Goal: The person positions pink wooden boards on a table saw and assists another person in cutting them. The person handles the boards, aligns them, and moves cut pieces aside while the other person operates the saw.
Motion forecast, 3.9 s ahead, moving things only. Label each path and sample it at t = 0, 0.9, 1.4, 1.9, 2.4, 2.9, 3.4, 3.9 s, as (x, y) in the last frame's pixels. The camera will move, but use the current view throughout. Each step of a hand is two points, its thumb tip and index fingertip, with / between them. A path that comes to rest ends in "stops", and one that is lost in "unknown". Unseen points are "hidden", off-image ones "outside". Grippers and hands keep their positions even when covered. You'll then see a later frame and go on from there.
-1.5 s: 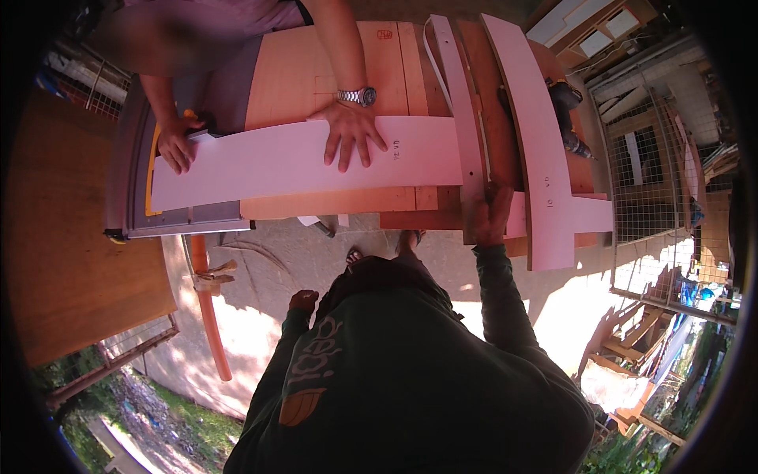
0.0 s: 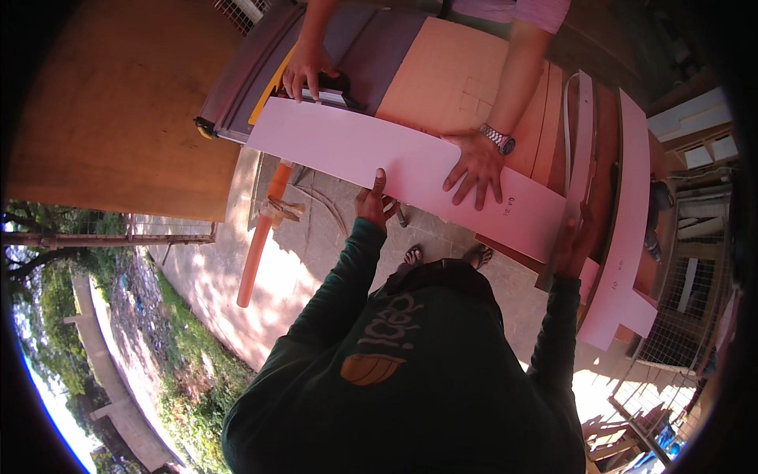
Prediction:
wide pink wooden board: (406, 167) (392, 167) (397, 188) (401, 234) (419, 234) (514, 252) (611, 294) (639, 252)
left hand: (377, 169)/(386, 179) (373, 166)/(380, 176) (361, 191)/(375, 189) (327, 241)/(346, 227) (364, 246)/(384, 231) (501, 278)/(507, 265) (612, 263)/(607, 261) (662, 364)/(683, 339)
right hand: (571, 219)/(584, 204) (523, 194)/(536, 178) (512, 222)/(530, 200) (496, 226)/(515, 202) (557, 251)/(574, 250) (608, 343)/(609, 347) (599, 395)/(588, 405) (610, 359)/(597, 369)

